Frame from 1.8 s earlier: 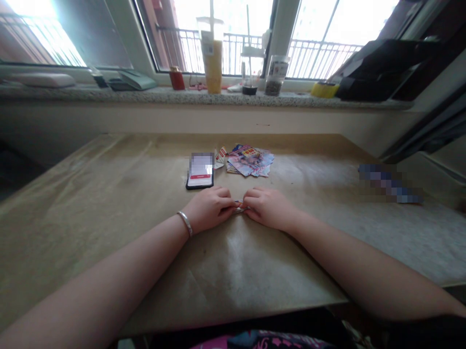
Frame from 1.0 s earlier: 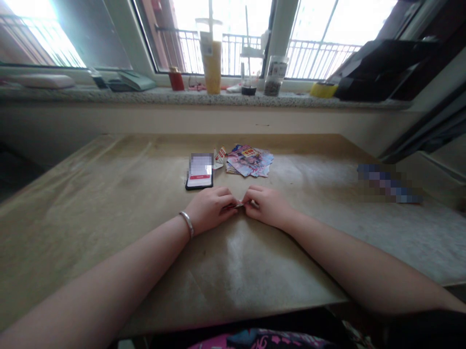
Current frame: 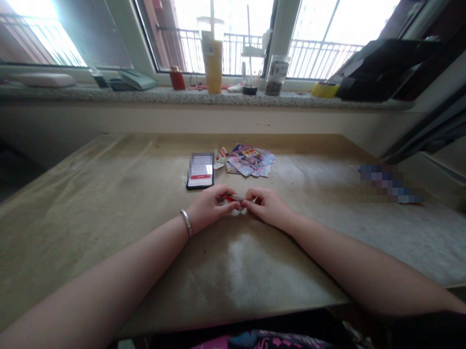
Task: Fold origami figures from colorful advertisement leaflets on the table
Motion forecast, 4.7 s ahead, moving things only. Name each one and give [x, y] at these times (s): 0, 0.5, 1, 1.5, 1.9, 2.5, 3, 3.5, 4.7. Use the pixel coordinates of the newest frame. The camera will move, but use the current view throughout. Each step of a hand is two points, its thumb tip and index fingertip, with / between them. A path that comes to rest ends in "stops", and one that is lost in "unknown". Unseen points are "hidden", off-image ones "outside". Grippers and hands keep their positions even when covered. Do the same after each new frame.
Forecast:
left hand: [239, 204]/[236, 199] [240, 204]/[240, 203] [237, 202]/[234, 209] [238, 197]/[235, 206] [226, 182]/[228, 189] [241, 204]/[238, 203] [237, 202]/[237, 206] [235, 200]/[229, 207] [242, 204]/[240, 195]
right hand: [242, 204]/[245, 209] [241, 200]/[245, 204] [238, 208]/[244, 212] [238, 211]/[245, 216] [238, 212]/[246, 216] [241, 199]/[249, 202] [240, 204]/[247, 207] [239, 202]/[240, 198] [241, 196]/[242, 193]

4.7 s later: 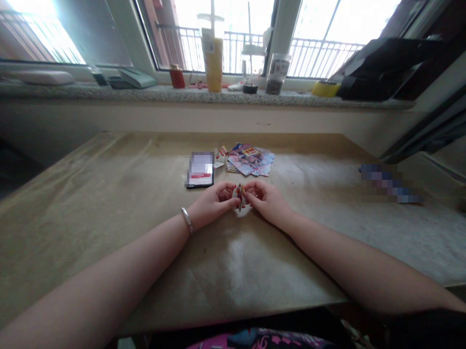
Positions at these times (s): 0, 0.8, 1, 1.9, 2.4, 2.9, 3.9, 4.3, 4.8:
left hand: [242, 203]/[240, 194] [243, 199]/[233, 197] [241, 199]/[234, 197] [239, 200]/[240, 197] [239, 198]/[239, 200] [237, 196]/[238, 196] stops
right hand: [241, 195]/[242, 192] [242, 197]/[240, 199] [243, 198]/[240, 198] [245, 200]/[246, 202] [244, 202]/[243, 204] [244, 200]/[242, 199] stops

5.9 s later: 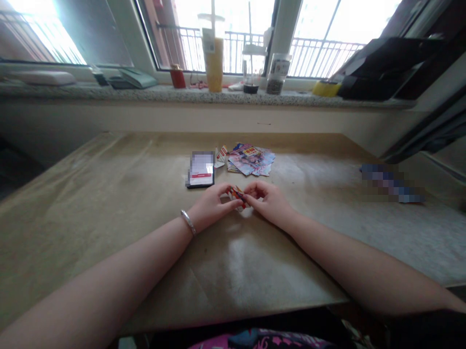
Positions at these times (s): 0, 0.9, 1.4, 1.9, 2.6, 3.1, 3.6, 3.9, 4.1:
left hand: [243, 202]/[239, 197] [243, 207]/[240, 196] [243, 208]/[242, 203] [244, 208]/[241, 208] [244, 207]/[242, 208] [244, 203]/[239, 206] [244, 202]/[237, 207] stops

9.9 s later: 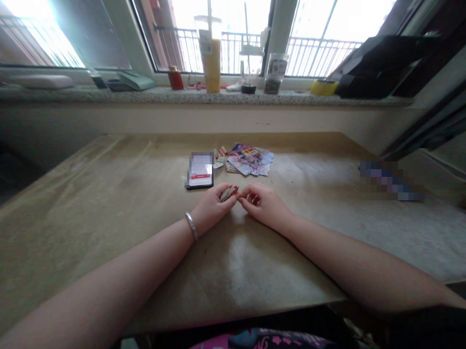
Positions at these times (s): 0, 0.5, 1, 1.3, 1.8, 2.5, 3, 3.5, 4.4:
small folded red and white leaflet paper: [230, 194] [231, 194] [235, 199] [235, 198] [235, 206] [238, 191] [238, 194] [238, 196] [237, 202]
right hand: [241, 201]/[241, 202] [242, 200]/[244, 203] [237, 208]/[241, 205] [241, 203]/[244, 206] [240, 209]/[242, 214] [239, 201]/[243, 200] [241, 204]/[244, 206] [242, 204]/[247, 206] [239, 203]/[239, 206]

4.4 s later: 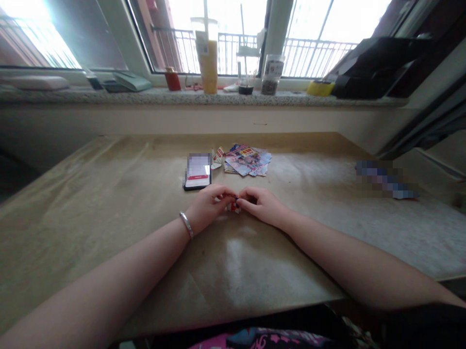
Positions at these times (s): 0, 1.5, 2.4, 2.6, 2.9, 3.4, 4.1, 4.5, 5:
small folded red and white leaflet paper: [234, 203] [238, 198] [239, 199] [238, 197] [237, 192] [237, 190] [239, 194] stops
left hand: [233, 199]/[235, 199] [236, 197]/[235, 198] [234, 198]/[237, 201] [234, 196]/[237, 197] [238, 198]/[235, 196] [234, 192]/[232, 193] [232, 191]/[226, 188] [237, 194]/[230, 204] [239, 193]/[233, 201]
right hand: [237, 203]/[236, 206] [234, 197]/[241, 203] [240, 198]/[239, 201] [238, 197]/[240, 199] [239, 194]/[241, 198] [239, 190]/[242, 194] [242, 191]/[249, 192] [239, 191]/[244, 194] [237, 193]/[239, 204]

